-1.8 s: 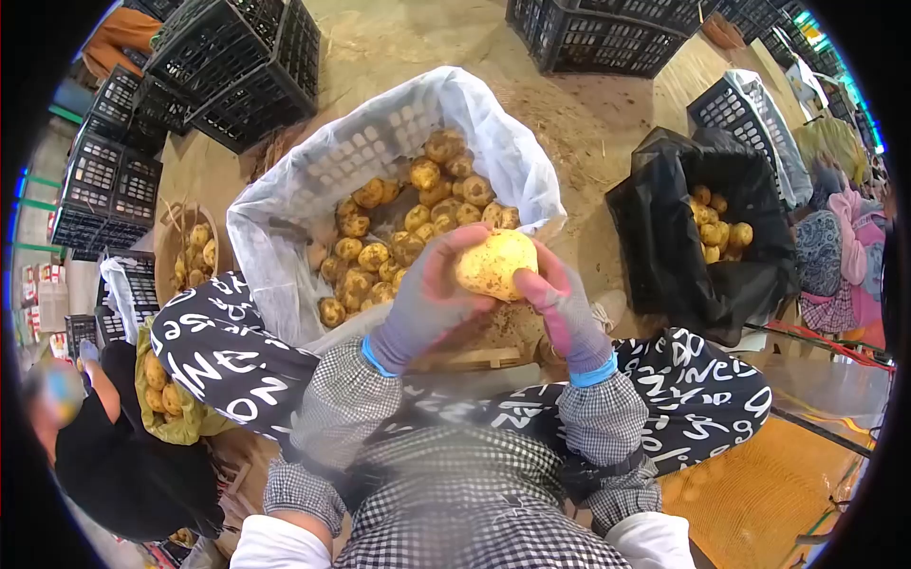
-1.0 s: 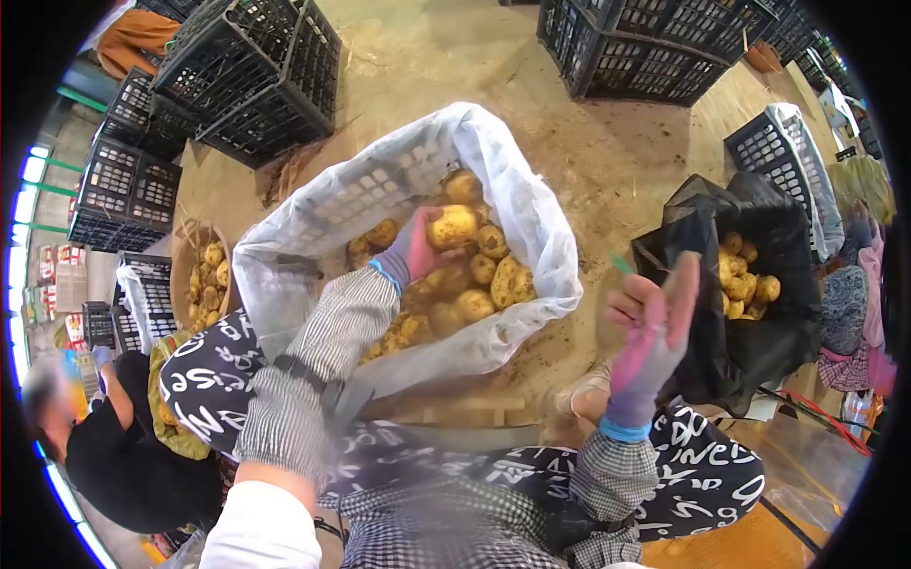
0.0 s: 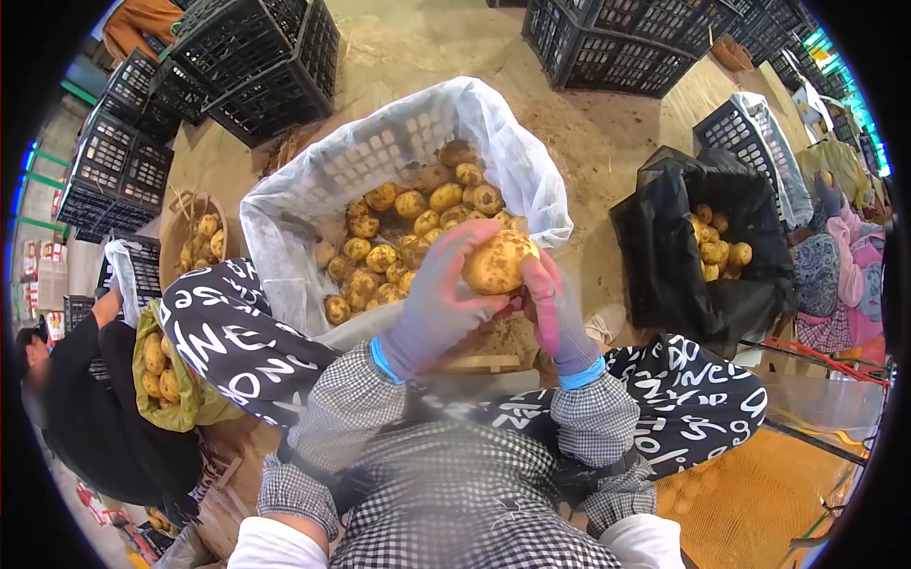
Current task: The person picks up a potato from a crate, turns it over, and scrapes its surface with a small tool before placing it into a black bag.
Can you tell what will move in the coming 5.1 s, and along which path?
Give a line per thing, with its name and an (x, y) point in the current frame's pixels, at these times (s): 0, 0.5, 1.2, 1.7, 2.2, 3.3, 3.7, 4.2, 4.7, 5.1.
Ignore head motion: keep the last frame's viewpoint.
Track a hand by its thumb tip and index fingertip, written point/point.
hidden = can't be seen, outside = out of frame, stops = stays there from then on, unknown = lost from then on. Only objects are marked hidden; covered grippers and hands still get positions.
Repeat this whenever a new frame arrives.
yellow potato: (500, 262) (492, 267) (507, 264) (526, 254) (671, 208) hidden hidden hidden hidden hidden
yellow potato: hidden hidden hidden hidden hidden (484, 210) (504, 267) (504, 246) (501, 243) (513, 257)
left hand: (507, 298)/(488, 223) (516, 284)/(494, 219) (488, 249)/(495, 226) (531, 241)/(531, 215) (428, 171)/(423, 167) (476, 205)/(475, 172) (493, 273)/(493, 227) (501, 278)/(486, 214) (488, 262)/(485, 212) (493, 269)/(498, 225)
right hand: (528, 264)/(515, 243) (495, 302)/(512, 234) (492, 291)/(508, 229) (512, 282)/(544, 220) (679, 211)/(685, 200) (515, 255)/(541, 208) (549, 246)/(528, 232) (523, 269)/(511, 238) (504, 280)/(530, 216) (545, 254)/(542, 229)

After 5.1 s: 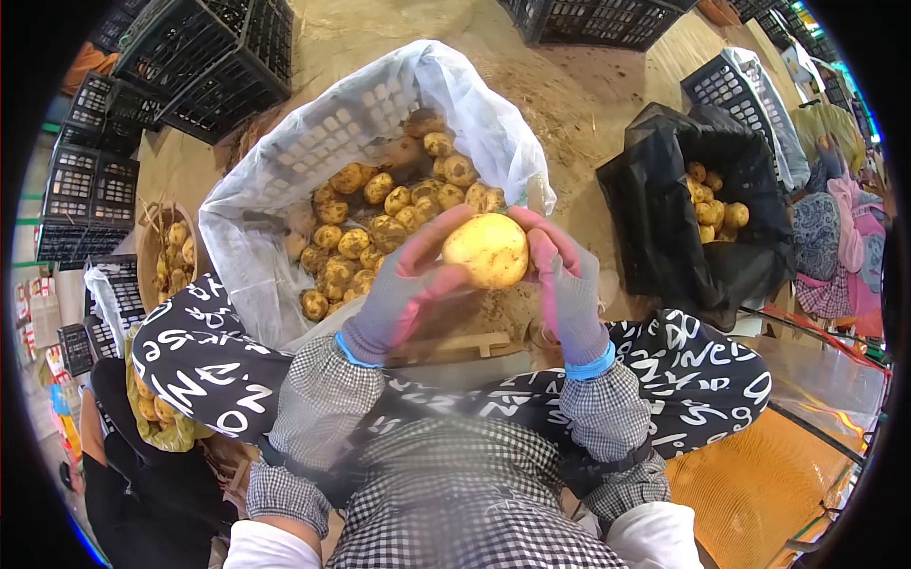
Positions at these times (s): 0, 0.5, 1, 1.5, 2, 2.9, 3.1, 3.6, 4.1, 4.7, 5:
yellow potato: (485, 250) (648, 183) hidden hidden hidden hidden hidden hidden hidden hidden hidden
large yellow potato: hidden hidden hidden (502, 226) (474, 266) (475, 255) (471, 250) (467, 255) (465, 250) (462, 261) (433, 242)
small scraper with green string: (535, 196) (607, 174) (664, 160) hidden hidden (514, 198) (515, 198) hidden hidden hidden (491, 244)
left hand: (459, 273)/(465, 213) (425, 182)/(420, 152) (475, 166)/(453, 152) (472, 227)/(486, 201) (468, 273)/(463, 239) (486, 301)/(459, 215) (482, 296)/(456, 211) (476, 302)/(455, 217) (465, 293)/(436, 213) (459, 287)/(449, 222) (408, 244)/(425, 211)
right hand: (522, 245)/(518, 212) (656, 196)/(647, 185) (655, 183)/(653, 162) (499, 259)/(509, 198) (458, 301)/(486, 230) (534, 247)/(505, 215) (534, 244)/(504, 212) (495, 253)/(497, 216) (504, 258)/(489, 214) (518, 236)/(508, 210) (500, 277)/(500, 216)

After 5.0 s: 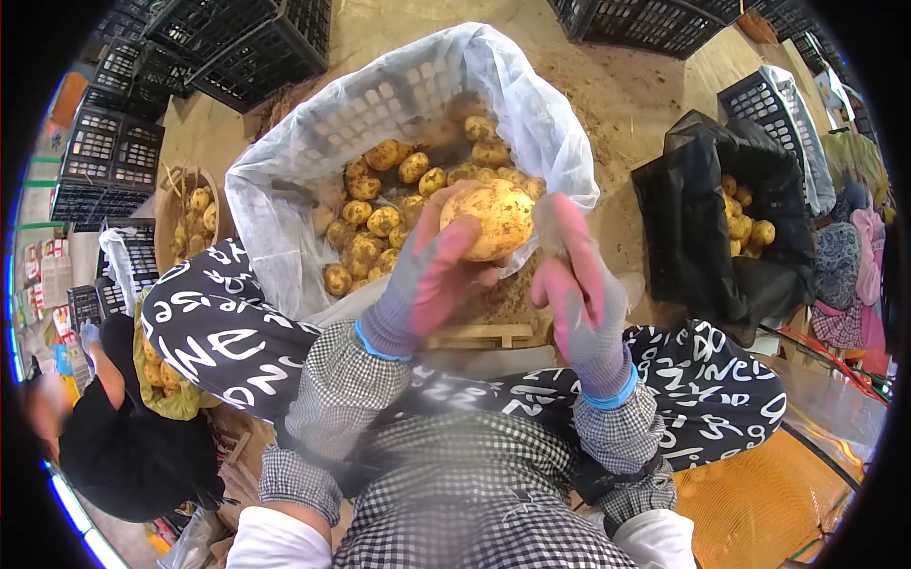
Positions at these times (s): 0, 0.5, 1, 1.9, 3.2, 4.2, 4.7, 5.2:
large yellow potato: (487, 219) (490, 223) (494, 230) (513, 242) (523, 253) (730, 195) hidden hidden
small yellow potato: hidden hidden hidden hidden hidden hidden (497, 161) (521, 223)
small scraper with green string: (547, 228) (531, 232) (524, 237) hidden hidden hidden (676, 174) (643, 177)
left hand: (465, 217)/(477, 188) (479, 219)/(481, 194) (477, 220)/(493, 204) (486, 228)/(514, 212) (518, 293)/(511, 202) (419, 161)/(410, 150) (504, 182)/(508, 152) (522, 276)/(516, 175)
right hand: (552, 263)/(559, 200) (529, 268)/(531, 224) (526, 273)/(522, 231) (578, 234)/(559, 204) (550, 250)/(541, 204) (753, 207)/(738, 188) (663, 195)/(656, 174) (535, 263)/(531, 180)

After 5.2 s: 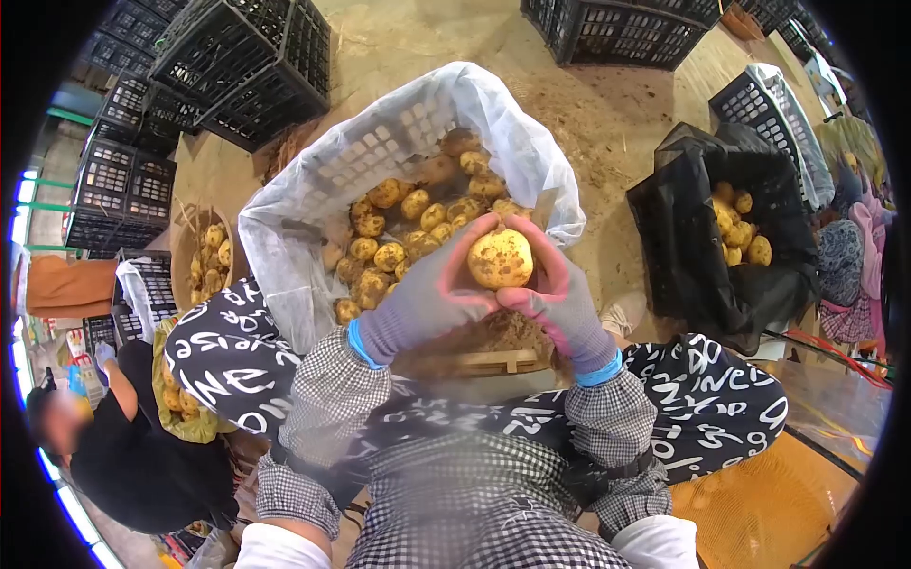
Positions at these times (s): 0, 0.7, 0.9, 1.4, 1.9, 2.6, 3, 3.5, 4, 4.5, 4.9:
small yellow potato: (500, 259) (494, 261) (500, 263) (586, 274) (587, 273) (521, 308) (517, 331) (524, 332) (719, 258) (586, 265) (528, 309)
small yellow potato: hidden hidden hidden hidden hidden (488, 274) (493, 271) (497, 285) (733, 205) hidden hidden
small yellow potato: hidden hidden hidden hidden hidden hidden hidden hidden hidden (401, 223) (496, 277)
small scraper with green string: (619, 202) (556, 217) (551, 225) (575, 215) (599, 206) (549, 242) (549, 239) (544, 242) (577, 217) (607, 195) (549, 239)
left hand: (503, 307)/(495, 214) (490, 299)/(483, 233) (493, 302)/(487, 233) (456, 194)/(450, 155) (390, 261)/(392, 235) (484, 270)/(485, 248) (497, 302)/(489, 235) (485, 272)/(496, 244) (366, 215)/(349, 214) (397, 205)/(414, 224) (498, 277)/(492, 242)
right hand: (508, 296)/(509, 217) (502, 297)/(517, 223) (505, 290)/(518, 228) (604, 239)/(574, 236) (609, 229)/(567, 224) (497, 306)/(510, 246) (507, 294)/(509, 246) (514, 296)/(505, 257) (742, 239)/(724, 209) (599, 219)/(583, 195) (496, 310)/(518, 249)

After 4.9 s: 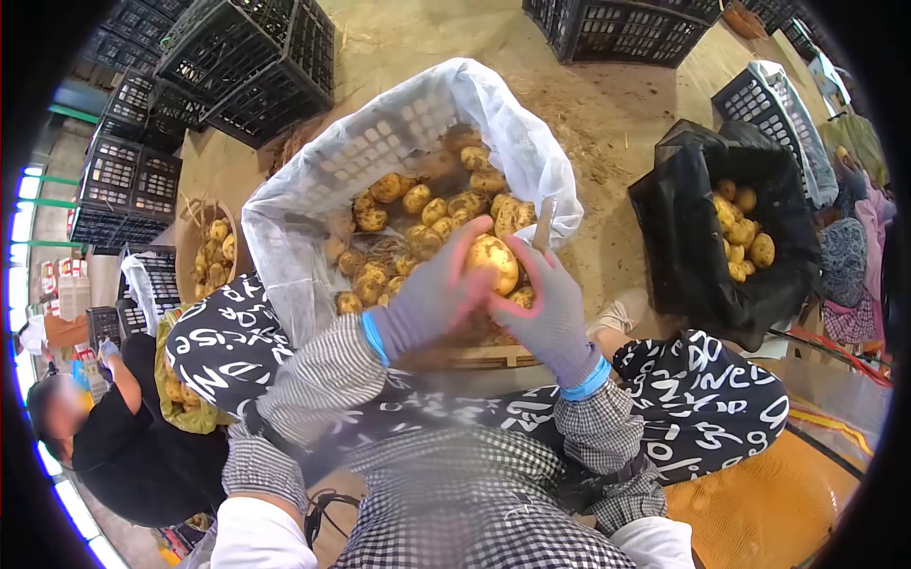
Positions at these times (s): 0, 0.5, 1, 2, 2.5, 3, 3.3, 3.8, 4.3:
small yellow potato: (521, 297) (508, 306) (703, 250) (511, 303) (512, 290) (513, 289) (515, 290) (512, 294) (549, 261)
small yellow potato: (490, 266) (484, 277) (724, 203) hidden hidden hidden hidden hidden hidden
muddy potato: hidden hidden hidden (478, 263) (476, 248) (481, 249) (483, 253) (479, 259) (449, 228)
small scraper with green string: (542, 228) (534, 238) (707, 209) (536, 223) (541, 223) (549, 218) (542, 220) (540, 223) (588, 210)
left hand: (491, 265)/(487, 232) (474, 253)/(495, 234) (454, 266)/(458, 238) (482, 256)/(479, 236) (490, 263)/(477, 220) (501, 273)/(483, 216) (503, 270)/(486, 225) (467, 237)/(477, 220) (412, 230)/(433, 209)
right hand: (489, 298)/(511, 238) (479, 297)/(504, 236) (733, 220)/(707, 195) (474, 299)/(498, 226) (491, 283)/(505, 220) (491, 285)/(510, 218) (488, 290)/(509, 228) (468, 299)/(507, 227) (583, 235)/(545, 219)

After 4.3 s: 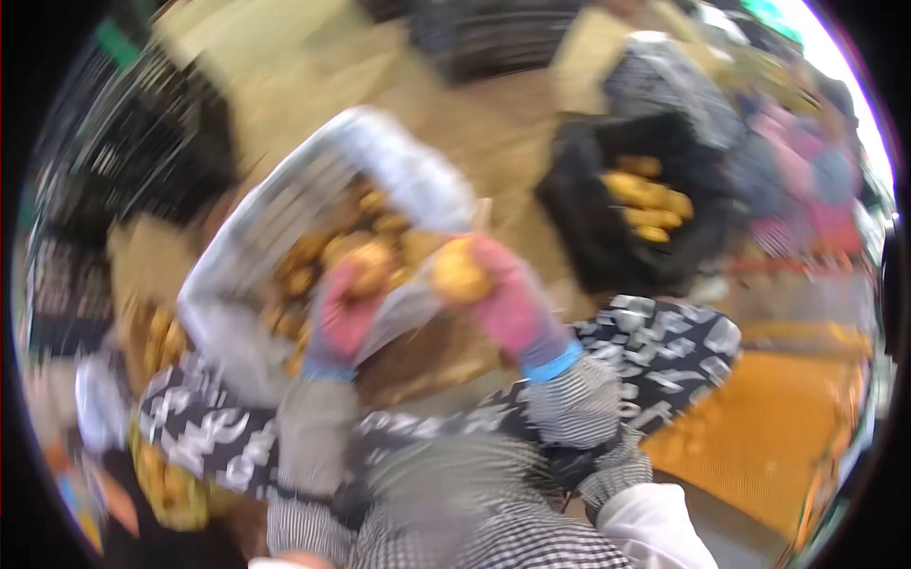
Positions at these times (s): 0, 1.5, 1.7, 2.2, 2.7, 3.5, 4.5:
muddy potato: (369, 266) (396, 310) (396, 293) (403, 286) (404, 285) (383, 281) (386, 280)
small scraper with green string: (481, 218) (413, 251) (427, 237) (407, 238) (418, 239) (412, 263) (430, 257)
left hand: (337, 275)/(352, 252) (385, 295)/(392, 282) (367, 274)/(387, 260) (407, 313)/(391, 258) (414, 320)/(391, 257) (388, 300)/(377, 255) (407, 311)/(376, 256)
right hand: (480, 240)/(447, 236) (405, 335)/(399, 281) (412, 313)/(405, 261) (425, 265)/(418, 254) (436, 259)/(424, 259) (433, 289)/(423, 261) (440, 279)/(434, 253)

